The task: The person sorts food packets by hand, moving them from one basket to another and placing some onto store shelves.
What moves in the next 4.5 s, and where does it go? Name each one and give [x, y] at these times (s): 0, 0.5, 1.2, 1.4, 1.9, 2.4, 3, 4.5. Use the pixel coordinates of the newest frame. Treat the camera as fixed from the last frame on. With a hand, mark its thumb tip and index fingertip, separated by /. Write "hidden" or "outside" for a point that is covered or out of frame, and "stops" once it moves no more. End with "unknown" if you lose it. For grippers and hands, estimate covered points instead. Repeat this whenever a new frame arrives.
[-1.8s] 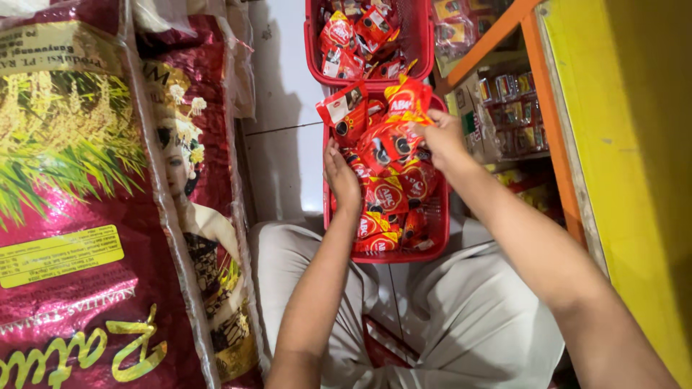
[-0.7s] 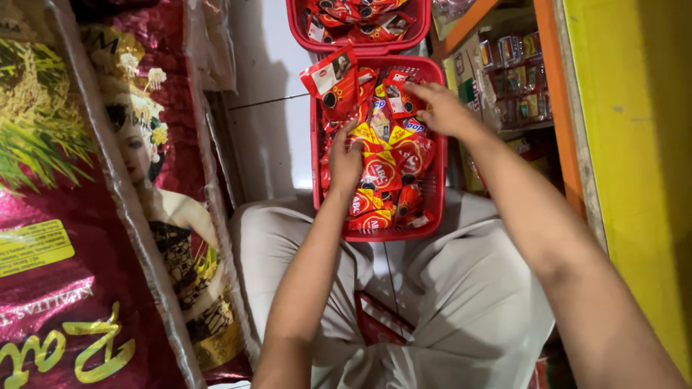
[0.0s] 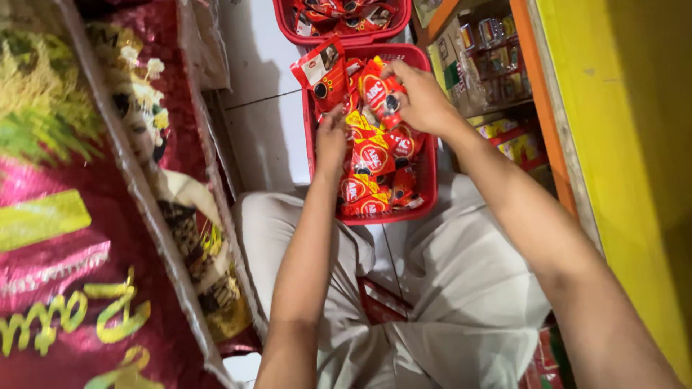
red and yellow ABC sauce pouch: [372, 155] [375, 148] [364, 162] [367, 108] hidden hidden hidden hidden
left hand: [343, 122]/[341, 103] [326, 125]/[324, 111] [328, 114]/[334, 101] [325, 110]/[324, 99] [339, 122]/[342, 114] [343, 136]/[348, 130] [339, 130]/[346, 121] [354, 148]/[359, 139]
right hand: [400, 97]/[386, 75] [380, 153]/[396, 135] [365, 155]/[378, 140] [376, 103]/[380, 96] [382, 138]/[382, 131] [372, 198]/[374, 174] [363, 183]/[366, 168] [404, 167]/[397, 157]

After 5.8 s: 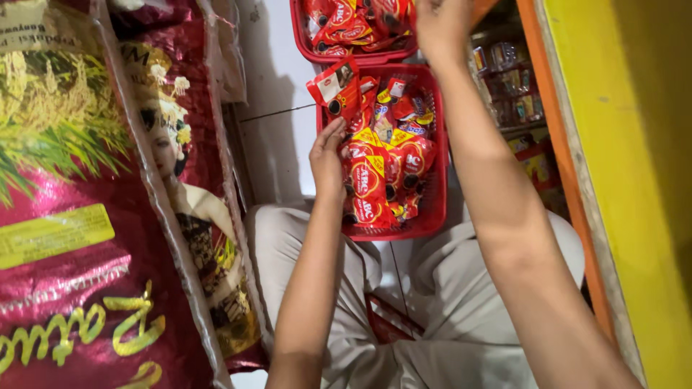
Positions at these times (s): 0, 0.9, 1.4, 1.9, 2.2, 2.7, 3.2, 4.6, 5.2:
large red ABC sauce pouch: [336, 91] [336, 91] [336, 91] [335, 122] [364, 137] [366, 133] [362, 135] [352, 152] [343, 155]
red and yellow ABC sauce pouch: hidden hidden hidden hidden hidden hidden [412, 156] [412, 156] [397, 156]
left hand: [337, 134]/[341, 121] [345, 135]/[350, 123] [334, 137]/[333, 123] [333, 139]/[323, 127] [338, 139]/[330, 124] [363, 153]/[364, 135] [342, 146]/[343, 124] [343, 152]/[347, 138] [372, 174]/[372, 170]
right hand: outside [409, 37]/[410, 10] [362, 107]/[384, 76] [330, 103]/[330, 96] [368, 102]/[376, 94] [372, 100]/[374, 90] [386, 45]/[395, 14] [376, 175]/[374, 161] [387, 174]/[391, 127]

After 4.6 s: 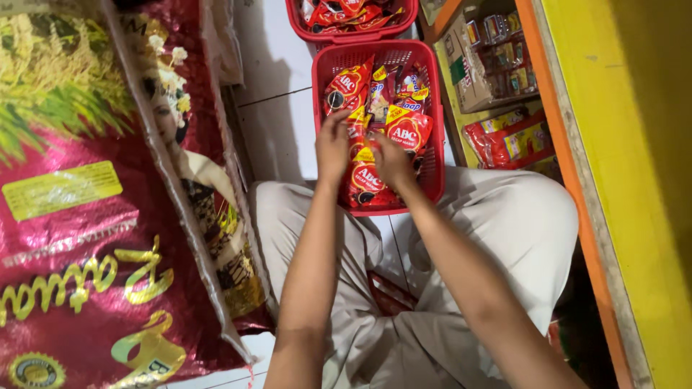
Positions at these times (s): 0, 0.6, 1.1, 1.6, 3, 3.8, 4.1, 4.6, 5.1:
red and yellow ABC sauce pouch: [408, 131] [396, 130] [403, 133] [377, 95] hidden hidden hidden hidden hidden
maroon Sedaap sauce pouch: [412, 91] [412, 91] [412, 91] [412, 91] [414, 59] [390, 39] [387, 38] [390, 30] [397, 44]
left hand: [343, 125]/[348, 112] [371, 149]/[371, 147] [369, 156]/[372, 149] [328, 110]/[323, 88] [361, 89]/[371, 78] [351, 34]/[370, 31] [347, 27]/[368, 29] [351, 25]/[370, 29] [369, 32]/[380, 41]
right hand: [375, 151]/[374, 138] [386, 150]/[390, 105] [413, 127]/[417, 126] [394, 106]/[386, 106] [453, 73]/[440, 56] [406, 102]/[428, 32] [406, 82]/[414, 42] [430, 67]/[432, 31] [437, 74]/[430, 41]

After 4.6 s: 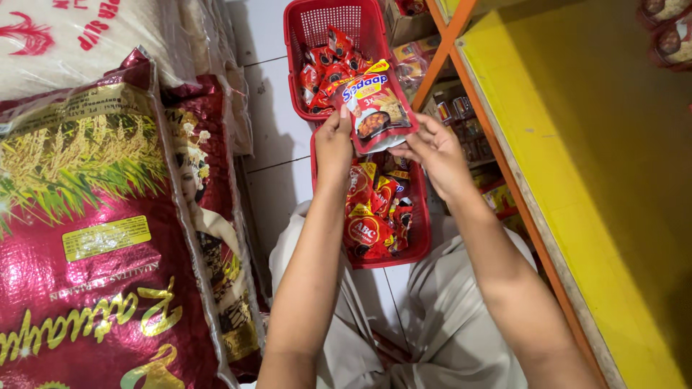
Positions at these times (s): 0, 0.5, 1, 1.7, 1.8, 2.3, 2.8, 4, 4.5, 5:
maroon Sedaap sauce pouch: [375, 109] [382, 119] [388, 115] [399, 115] [408, 123] [485, 96] [518, 76] hidden [576, 40] [576, 40]
maroon Sedaap sauce pouch: hidden hidden hidden hidden hidden hidden hidden [397, 153] [406, 158] [405, 138]
left hand: [345, 108]/[360, 110] [359, 112]/[369, 117] [382, 119]/[380, 108] [372, 128]/[375, 105] [377, 128]/[385, 109] [402, 118]/[409, 109] [409, 121]/[419, 117] [348, 115]/[359, 106] [341, 113]/[351, 107] [350, 127]/[350, 119]
right hand: [406, 134]/[406, 109] [411, 139]/[401, 117] [415, 137]/[409, 116] [427, 134]/[417, 127] [425, 135]/[414, 139] [507, 110]/[487, 117] [488, 103]/[508, 104] [407, 147]/[404, 142] [385, 164]/[385, 163] [422, 131]/[421, 132]

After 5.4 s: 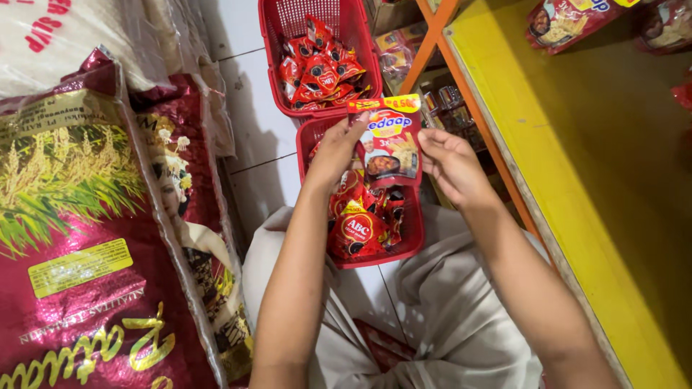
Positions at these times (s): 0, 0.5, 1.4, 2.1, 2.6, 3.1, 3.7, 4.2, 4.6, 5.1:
maroon Sedaap sauce pouch: [387, 139] [368, 120] [374, 117] [365, 116] [364, 117] [453, 104] [530, 26] [565, 5] [575, 17] [575, 17]
left hand: [364, 119]/[376, 122] [328, 111]/[347, 111] [331, 117]/[344, 115] [322, 115]/[339, 111] [325, 103]/[345, 108] [395, 95]/[396, 87] [395, 111]/[406, 107] [395, 115]/[407, 114] [384, 110]/[396, 108] [326, 106]/[343, 101]
right hand: [423, 136]/[415, 135] [398, 152]/[398, 110] [392, 155]/[389, 122] [397, 155]/[394, 124] [394, 164]/[390, 136] [463, 108]/[448, 105] [476, 66]/[542, 61] [517, 42]/[571, 37] [518, 49]/[554, 42] [392, 155]/[387, 151]

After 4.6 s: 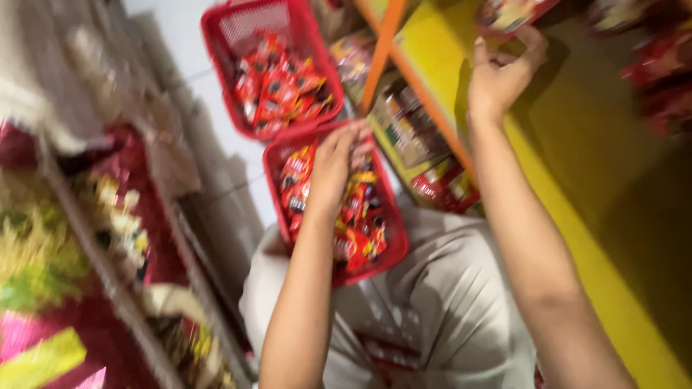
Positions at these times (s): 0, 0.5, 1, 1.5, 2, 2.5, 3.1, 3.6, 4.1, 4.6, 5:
maroon Sedaap sauce pouch: hidden [364, 148] [364, 148] [369, 149] [351, 119] [359, 174] [376, 168] [375, 152] [457, 51] [485, 22] outside
left hand: [352, 128]/[365, 122] [291, 134]/[308, 124] [289, 127]/[305, 117] [285, 126]/[303, 116] [305, 126]/[303, 121] [342, 137]/[357, 133] [345, 140]/[359, 147] [332, 134]/[347, 130] [325, 124]/[362, 115] [341, 121]/[378, 120] [342, 118]/[378, 121]
right hand: [482, 42]/[518, 29] [373, 161]/[368, 157] [354, 166]/[353, 153] [355, 161]/[358, 160] [385, 127]/[383, 126] [381, 174]/[374, 159] [402, 147]/[389, 143] [402, 151]/[389, 148] [479, 72]/[473, 69] [451, 49]/[502, 32] [463, 29]/[514, 16]

